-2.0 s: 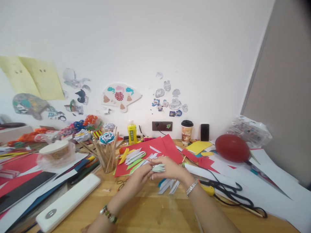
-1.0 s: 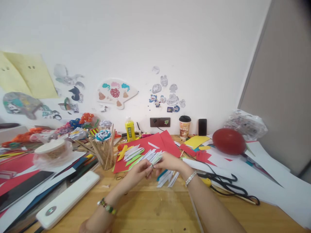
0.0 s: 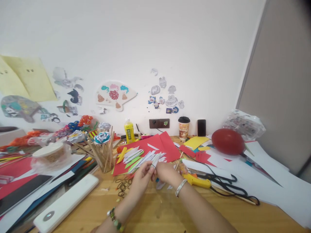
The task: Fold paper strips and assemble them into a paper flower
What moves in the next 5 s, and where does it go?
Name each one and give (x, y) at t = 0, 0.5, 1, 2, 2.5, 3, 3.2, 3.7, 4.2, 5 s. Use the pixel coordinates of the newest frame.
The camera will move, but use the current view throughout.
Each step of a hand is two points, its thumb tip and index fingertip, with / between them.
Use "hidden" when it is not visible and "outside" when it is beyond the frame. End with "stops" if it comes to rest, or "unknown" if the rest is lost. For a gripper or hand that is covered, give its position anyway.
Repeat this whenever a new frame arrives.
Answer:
bundle of folded white and green paper strips: (154, 163) (146, 165) (149, 166) (152, 167) (155, 166) (153, 166) (149, 158) (140, 158) (144, 164) (150, 165)
dark rubber band: (154, 166) (150, 158) (147, 166) (150, 167) (149, 164) (149, 162) (148, 161) (149, 156) (150, 155) (148, 168)
left hand: (155, 166)/(154, 165) (148, 163)/(144, 167) (148, 168)/(148, 171) (151, 169)/(147, 171) (154, 169)/(156, 164) (152, 168)/(150, 167) (148, 161)/(148, 157) (140, 157)/(139, 161) (145, 157)/(139, 167) (147, 163)/(150, 173)
right hand: (154, 172)/(153, 165) (150, 160)/(142, 150) (152, 167)/(149, 165) (147, 171)/(136, 163) unknown

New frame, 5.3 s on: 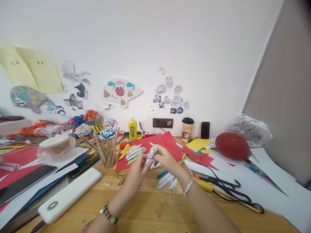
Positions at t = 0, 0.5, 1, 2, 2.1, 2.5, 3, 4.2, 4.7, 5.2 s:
bundle of folded white and green paper strips: (151, 155) (144, 152) (146, 153) (151, 158) (151, 159) (152, 162) (153, 162) (160, 166) (150, 154) (149, 153)
dark rubber band: (151, 158) (147, 155) (149, 158) (152, 156) (155, 152) (154, 158) (154, 160) (160, 166) (149, 154) (149, 154)
left hand: (154, 160)/(150, 161) (145, 156)/(145, 154) (149, 158)/(149, 162) (153, 159)/(150, 164) (152, 158)/(149, 164) (152, 159)/(149, 162) (149, 162)/(148, 163) (156, 166)/(154, 172) (149, 156)/(150, 156) (148, 156)/(149, 159)
right hand: (154, 158)/(152, 155) (150, 157)/(148, 160) (154, 153)/(156, 151) (156, 152)/(152, 139) (157, 151)/(149, 142) (160, 151)/(154, 149) (164, 158)/(156, 155) (160, 151)/(159, 153) (147, 155)/(146, 154) (150, 153)/(145, 153)

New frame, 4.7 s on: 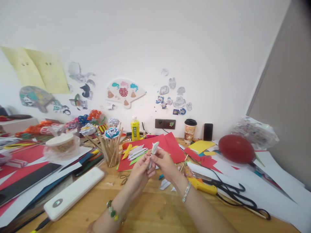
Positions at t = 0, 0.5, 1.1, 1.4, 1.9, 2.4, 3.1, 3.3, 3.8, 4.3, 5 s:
left hand: (152, 156)/(153, 157) (152, 157)/(152, 159) (154, 157)/(153, 158) (157, 159)/(154, 165) (158, 161)/(155, 166) (154, 158)/(153, 162) (156, 160)/(155, 164) (155, 161)/(155, 164) (156, 158)/(154, 165) (157, 160)/(155, 164) (156, 161)/(154, 165)
right hand: (151, 156)/(149, 154) (153, 154)/(148, 154) (156, 148)/(150, 151) (154, 152)/(147, 153) (155, 152)/(148, 154) (152, 155)/(148, 154) (152, 155)/(149, 156) (152, 155)/(149, 156) (154, 153)/(149, 155) (154, 155)/(149, 157) (154, 157)/(153, 158)

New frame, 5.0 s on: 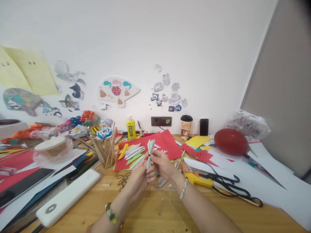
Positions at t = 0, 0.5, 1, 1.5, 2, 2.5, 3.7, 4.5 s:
bundle of folded white and green paper strips: (150, 155) (150, 155) (151, 155) (151, 157) (147, 153) (149, 159) stops
left hand: (151, 160)/(150, 164) (151, 160)/(150, 160) (154, 161)/(152, 165) (155, 162)/(153, 167) (150, 158)/(151, 161) (152, 159)/(151, 166) (154, 169)/(156, 164) (153, 166)/(154, 160)
right hand: (149, 156)/(148, 157) (148, 157)/(147, 159) (153, 155)/(149, 158) (152, 158)/(147, 160) (153, 152)/(149, 138) (152, 160)/(149, 147) (155, 166)/(152, 156) (152, 161)/(153, 160)

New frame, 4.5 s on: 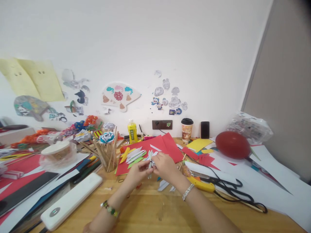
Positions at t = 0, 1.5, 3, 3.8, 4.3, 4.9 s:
left hand: (154, 169)/(155, 164) (149, 166)/(151, 167) (152, 163)/(149, 160) (149, 169)/(152, 167) (151, 169)/(151, 171) (149, 169)/(151, 171)

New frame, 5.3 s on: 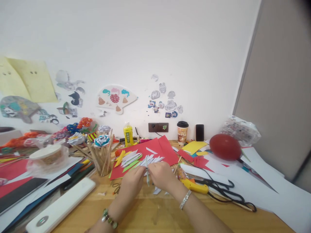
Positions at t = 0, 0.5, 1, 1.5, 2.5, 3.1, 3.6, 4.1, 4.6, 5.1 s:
left hand: (143, 171)/(145, 173) (146, 173)/(148, 172) (146, 171)/(146, 166) (143, 171)/(143, 171) (147, 168)/(146, 169) (143, 166)/(141, 170) (147, 169)/(147, 172) (144, 172)/(147, 163) (146, 171)/(148, 173) (151, 172)/(151, 171)
right hand: (150, 170)/(150, 172) (152, 169)/(151, 172) (154, 170)/(154, 165) (155, 170)/(155, 167) (148, 170)/(148, 173) (148, 172)/(147, 168) (152, 168)/(151, 168) (152, 170)/(150, 170) (152, 171)/(152, 172) (152, 166)/(148, 163)

